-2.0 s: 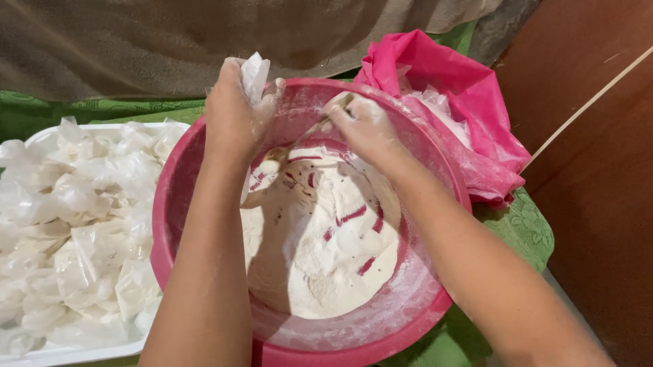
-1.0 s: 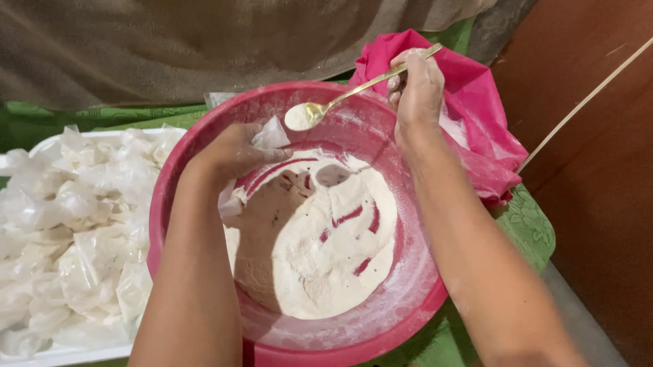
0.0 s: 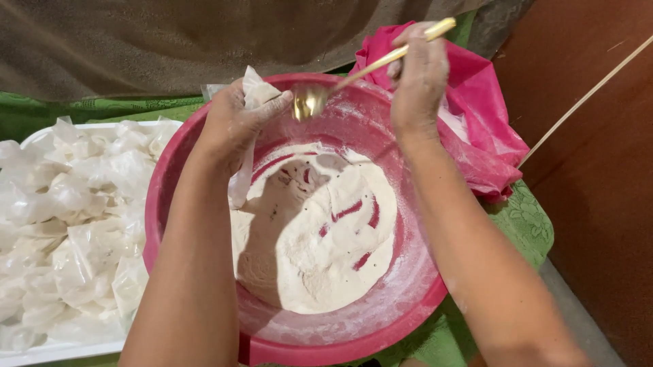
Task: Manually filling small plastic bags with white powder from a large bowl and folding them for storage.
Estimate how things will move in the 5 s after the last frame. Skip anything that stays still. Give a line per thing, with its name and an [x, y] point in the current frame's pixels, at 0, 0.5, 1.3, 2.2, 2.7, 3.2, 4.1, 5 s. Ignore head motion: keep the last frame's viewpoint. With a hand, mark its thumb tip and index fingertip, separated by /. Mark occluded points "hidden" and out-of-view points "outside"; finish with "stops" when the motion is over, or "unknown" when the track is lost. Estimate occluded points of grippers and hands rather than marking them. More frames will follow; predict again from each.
gold metal spoon: [365, 71] [314, 212] stops
small clear plastic bag: [248, 138] [268, 127] [335, 90] [319, 108] [316, 109] [317, 107] [265, 101] [295, 92]
left hand: [290, 99]/[273, 98] [307, 93]/[284, 71] [322, 140]/[334, 134] [337, 110]/[327, 131] [307, 72]/[309, 116] [303, 69]/[294, 111] [262, 77]/[255, 83] [296, 100]/[297, 89]
right hand: [419, 33]/[400, 40] [335, 80]/[332, 60] [364, 46]/[355, 49] [335, 62]/[355, 31] [330, 66]/[347, 38] [349, 61]/[357, 14] [311, 154]/[301, 150] [299, 110]/[309, 91]

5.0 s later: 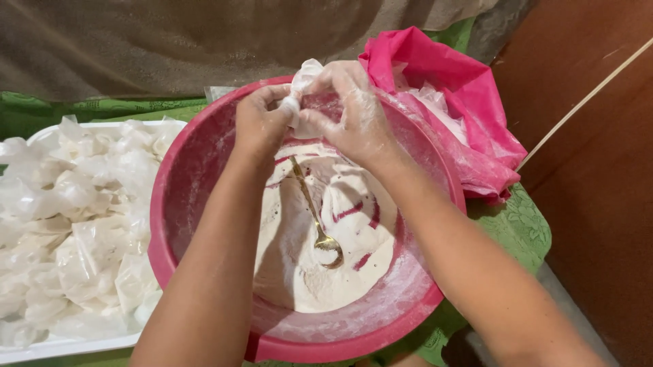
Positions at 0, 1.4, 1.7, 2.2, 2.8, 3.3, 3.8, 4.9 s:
small clear plastic bag: [299, 94] [306, 124] [305, 119] hidden hidden hidden hidden hidden
small clear plastic bag: hidden hidden hidden hidden [436, 79] [298, 73] [269, 144] [287, 161]
left hand: [299, 102]/[300, 91] [301, 108]/[302, 124] [295, 103]/[294, 115] unknown
right hand: [303, 112]/[313, 93] [313, 122]/[316, 115] [318, 94]/[324, 85] [452, 139]/[444, 125] [483, 62]/[481, 62] [278, 158]/[276, 149] [318, 120]/[327, 73] [312, 111]/[312, 115]

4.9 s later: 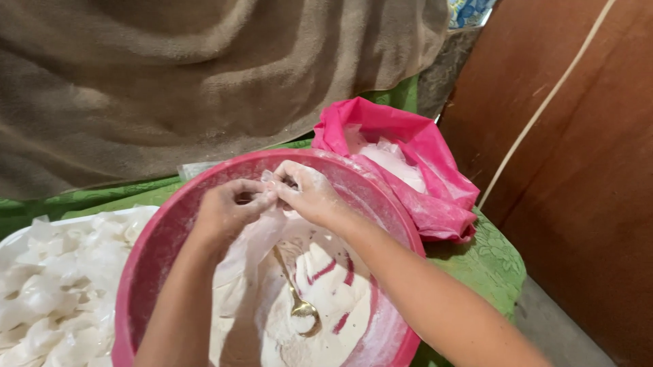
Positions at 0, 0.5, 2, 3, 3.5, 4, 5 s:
gold metal spoon: [291, 285] [291, 285] hidden [289, 216] [275, 212] [259, 236] [282, 168]
small clear plastic bag: [255, 232] [253, 226] [216, 174] [293, 173] [212, 156] [248, 180] [270, 205]
small clear plastic bag: hidden hidden [238, 281] [391, 232] [334, 241] [326, 296] [326, 296]
left hand: [275, 198]/[268, 187] [259, 188]/[263, 183] [160, 159]/[160, 153] [240, 180]/[237, 169] [152, 170]/[150, 159] [218, 183]/[218, 168] [224, 209]/[223, 199]
right hand: [274, 183]/[274, 186] [273, 185]/[275, 186] [299, 251]/[254, 245] [257, 207]/[272, 209] [278, 173]/[272, 201] [260, 200]/[258, 213] [315, 140]/[301, 146]

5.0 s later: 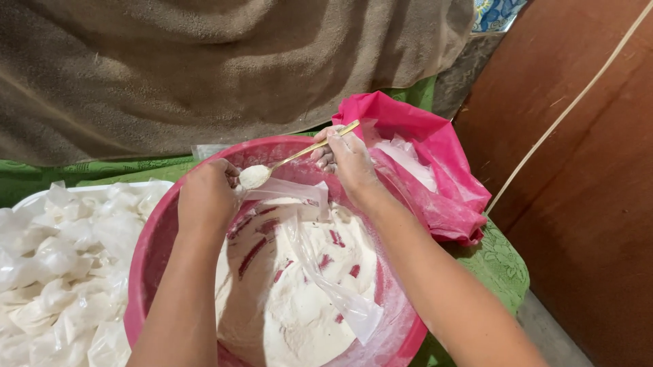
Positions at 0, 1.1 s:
gold metal spoon: [298, 155] [289, 166]
small clear plastic bag: [281, 192] [284, 206]
left hand: [235, 192]/[235, 182] [256, 185]/[267, 176]
right hand: [331, 130]/[317, 136] [299, 143]/[297, 160]

